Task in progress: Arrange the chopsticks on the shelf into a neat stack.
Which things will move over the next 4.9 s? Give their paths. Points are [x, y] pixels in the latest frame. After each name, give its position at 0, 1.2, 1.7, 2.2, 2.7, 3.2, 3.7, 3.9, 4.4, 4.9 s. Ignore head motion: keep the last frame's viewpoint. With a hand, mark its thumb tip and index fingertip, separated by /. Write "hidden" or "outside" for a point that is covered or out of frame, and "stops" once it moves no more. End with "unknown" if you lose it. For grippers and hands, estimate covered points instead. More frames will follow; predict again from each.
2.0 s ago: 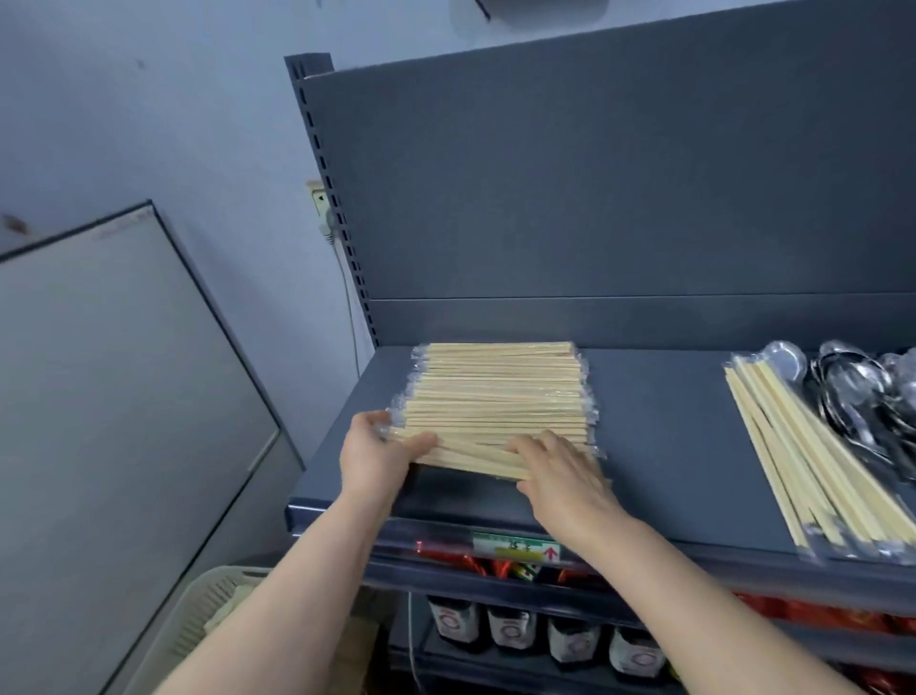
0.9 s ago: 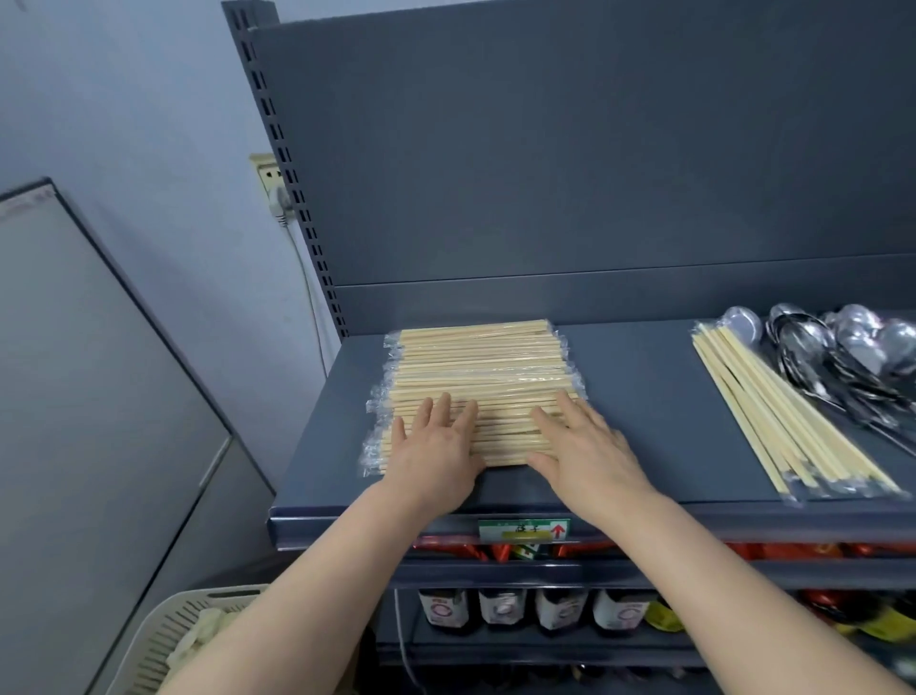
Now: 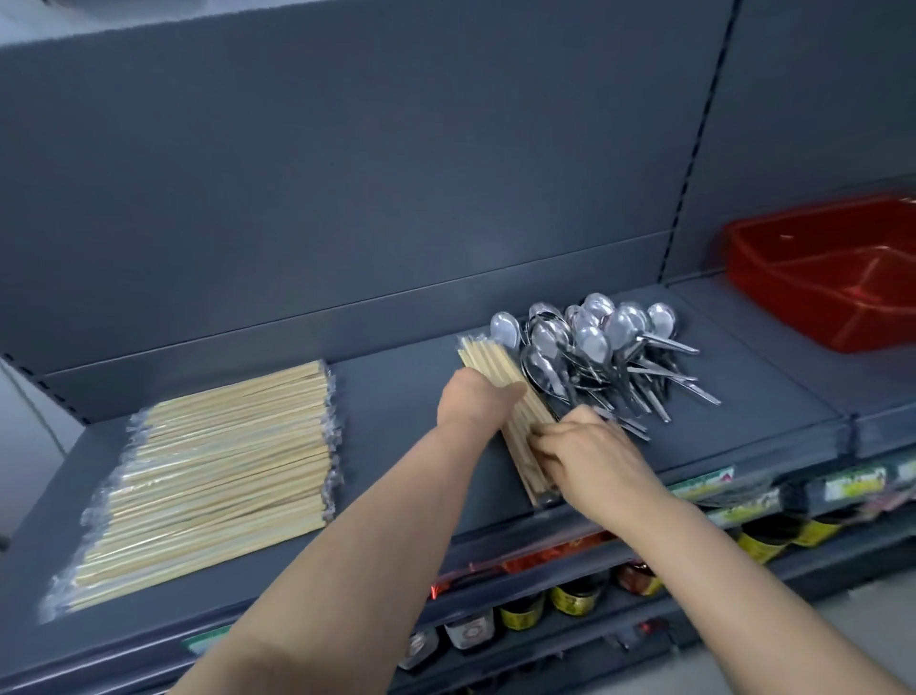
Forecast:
bundle of wrapped chopsticks: [517, 417] [438, 375] [444, 352] [250, 458] [182, 591] [186, 561] [193, 568] stops
bundle of wrapped chopsticks: [525, 411] [525, 411] [525, 411] [525, 411] [525, 411] [525, 411] [525, 411] [525, 411] [525, 411] [475, 431]
left hand: [520, 386]/[498, 403] [453, 347]/[446, 348] [473, 342]/[475, 332] [230, 417]/[209, 425] [117, 564]/[88, 540] [156, 565]/[154, 501] [201, 543]/[231, 500] [275, 508]/[305, 488] [472, 439]/[472, 432] [491, 408]/[450, 380]
right hand: [545, 456]/[519, 445] [474, 426]/[479, 373] [440, 421]/[446, 408] [349, 477]/[333, 460] [233, 581]/[207, 507] [251, 527]/[235, 474] [276, 508]/[260, 477] [363, 485]/[352, 456] [552, 456]/[532, 444] [564, 435]/[536, 414]

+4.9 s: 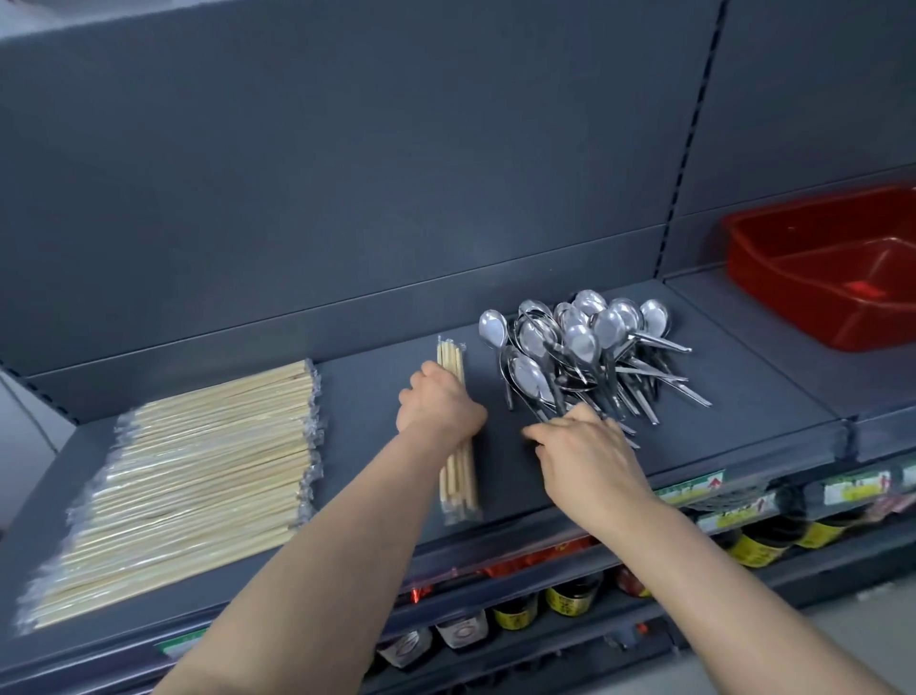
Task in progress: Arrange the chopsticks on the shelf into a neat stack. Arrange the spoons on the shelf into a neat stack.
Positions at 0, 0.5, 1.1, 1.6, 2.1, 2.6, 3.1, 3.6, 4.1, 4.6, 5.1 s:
bundle of wrapped chopsticks: [457, 433] [444, 386] [457, 339] [199, 491] [143, 602] [173, 591] stops
left hand: [473, 409]/[432, 380] [461, 374]/[447, 377] [476, 345]/[474, 345] [125, 450]/[78, 456] [56, 577]/[21, 550] [95, 569]/[76, 522] [129, 551]/[125, 497] [147, 528]/[170, 488] [300, 463]/[312, 450] [520, 367]/[489, 347] [555, 361]/[524, 333]
right hand: [544, 438]/[516, 417] [491, 429]/[480, 398] [438, 411]/[432, 388] [280, 502]/[267, 482] [182, 598]/[167, 519] [213, 530]/[255, 465] [224, 514]/[265, 456] [236, 490]/[245, 467] [403, 453]/[398, 428] [602, 359]/[586, 342] [586, 373]/[566, 353]

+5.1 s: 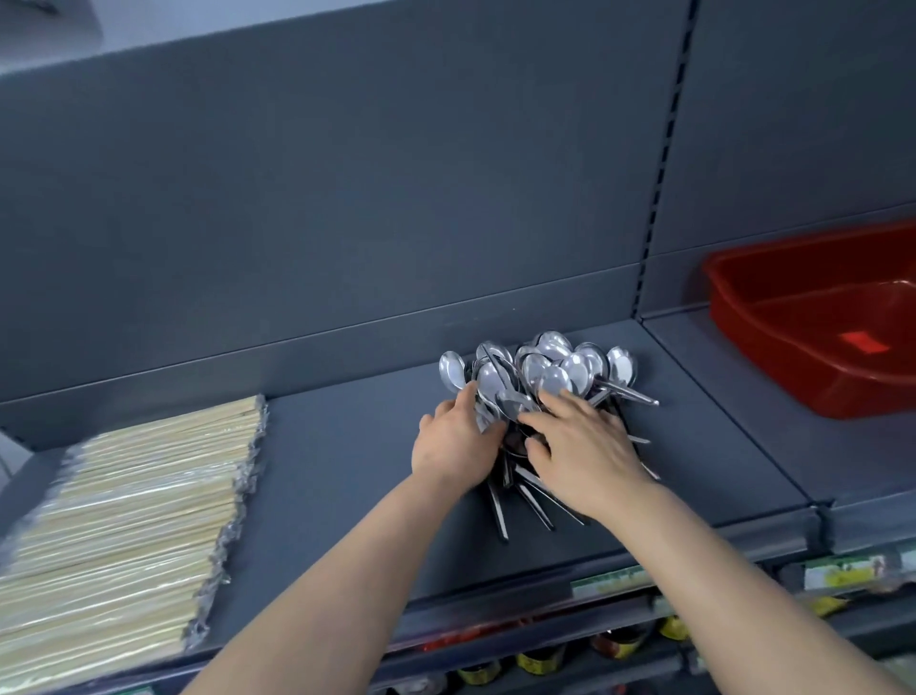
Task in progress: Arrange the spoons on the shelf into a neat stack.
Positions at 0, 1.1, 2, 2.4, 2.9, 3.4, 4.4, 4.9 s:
small stack of steel spoons: hidden hidden [641, 400] [638, 390] [614, 391] [597, 403] [680, 397] [666, 384]
left hand: [502, 414]/[475, 379] [476, 393]/[484, 400] [572, 377]/[554, 380] [569, 346]/[566, 363] [546, 382]/[517, 390] [531, 379]/[533, 383] [606, 367]/[587, 363] [597, 328]/[592, 334]
right hand: [529, 432]/[515, 406] [548, 419]/[531, 412] [654, 419]/[622, 411] [650, 403]/[621, 391] [624, 400]/[607, 407] [617, 405]/[593, 388] [686, 394]/[683, 372] [672, 382]/[669, 357]

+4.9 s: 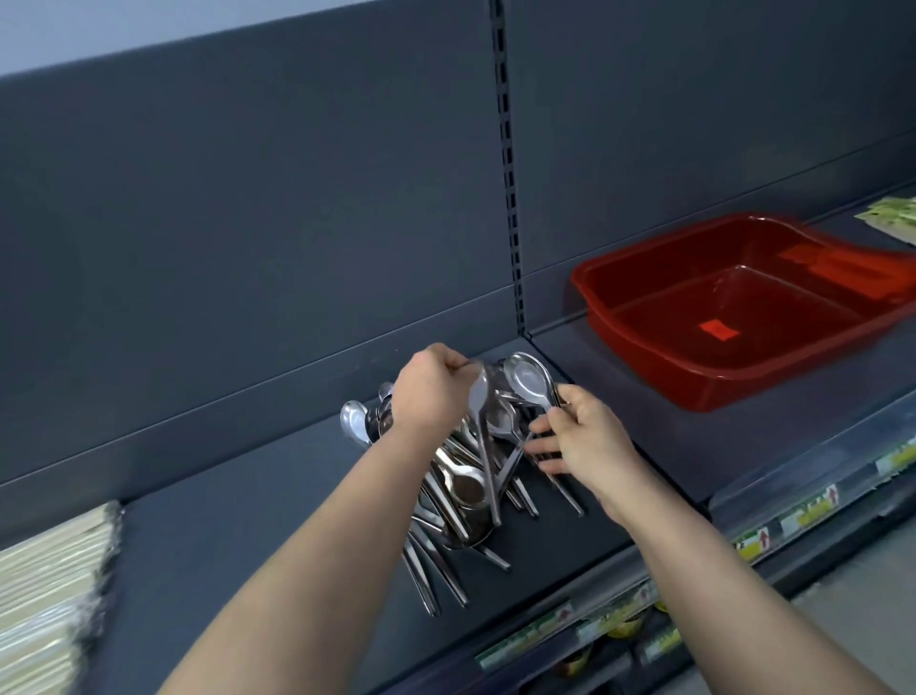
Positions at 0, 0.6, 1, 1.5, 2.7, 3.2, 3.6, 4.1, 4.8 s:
small stack of steel spoons: [554, 404] [367, 459] [271, 494] [266, 492] [254, 488] stops
small stack of steel spoons: hidden hidden hidden hidden [349, 470] [493, 425] [504, 428] [525, 417] [428, 424]
left hand: [474, 362]/[470, 370] [289, 456]/[294, 458] [186, 516]/[187, 512] [195, 491]/[189, 470] [306, 430]/[308, 450] [428, 449]/[403, 476] [397, 429]/[390, 427] [477, 474]/[483, 465] [389, 421]/[391, 410]
right hand: [553, 407]/[549, 379] [372, 470]/[355, 456] [289, 488]/[262, 473] [294, 483]/[263, 466] [333, 474]/[324, 486] [497, 422]/[480, 429] [504, 429]/[485, 414] [527, 420]/[508, 413] [428, 426]/[417, 425]

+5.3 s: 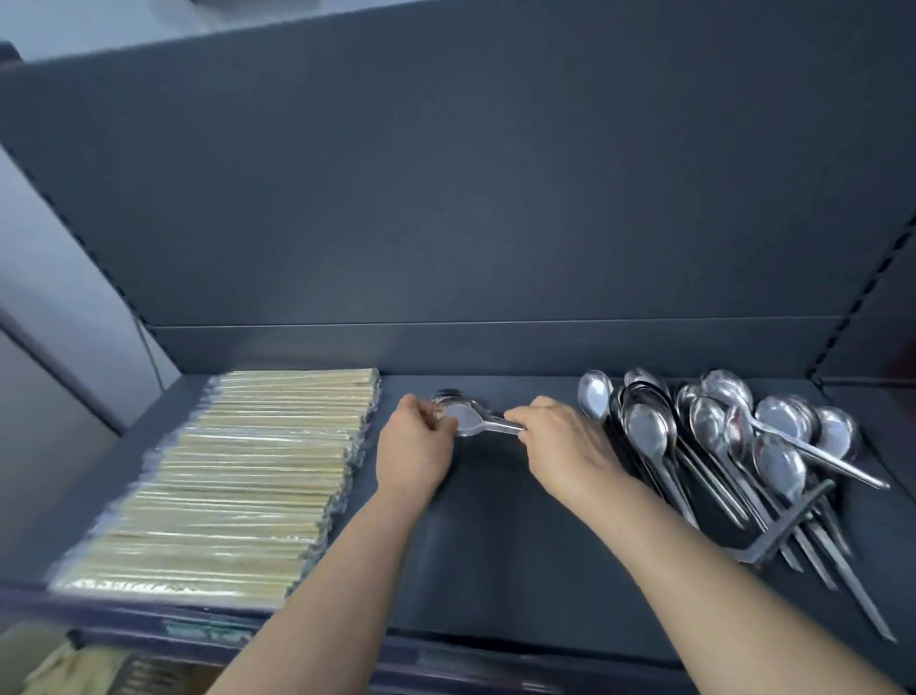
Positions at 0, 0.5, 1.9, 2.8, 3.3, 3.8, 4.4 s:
small stack of steel spoons: [495, 424] [479, 415] stops
small stack of steel spoons: hidden hidden [784, 594] [753, 460] [757, 450] [773, 459] [751, 451]
left hand: [447, 415]/[435, 418] [435, 395]/[410, 390] [660, 440]/[648, 452] [623, 402]/[609, 411] [659, 392]/[654, 401] [640, 407]/[641, 404] [648, 399]/[656, 411]
right hand: [537, 429]/[512, 427] [513, 415]/[494, 401] [774, 589]/[770, 583] [757, 450]/[734, 428] [745, 438]/[728, 446] [755, 450]/[741, 443] [744, 432]/[734, 451]

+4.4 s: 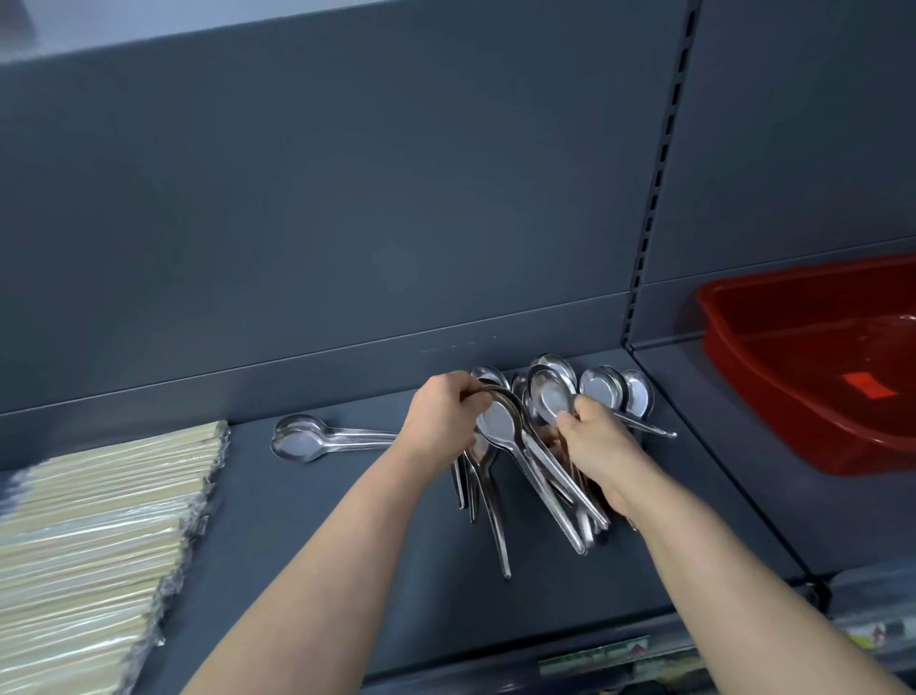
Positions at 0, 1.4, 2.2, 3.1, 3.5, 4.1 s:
small stack of steel spoons: [572, 424] [333, 450] stops
small stack of steel spoons: hidden hidden [483, 482] [578, 429] [577, 424] [541, 438]
left hand: [479, 397]/[485, 407] [285, 451]/[274, 445] [458, 427]/[439, 424] [469, 402]/[458, 412] [492, 415]/[470, 407] [477, 392]/[475, 403]
right hand: [563, 409]/[557, 428] [380, 462]/[350, 427] [538, 462]/[508, 432] [571, 421]/[560, 399] [571, 422]/[563, 392] [533, 435]/[521, 428]

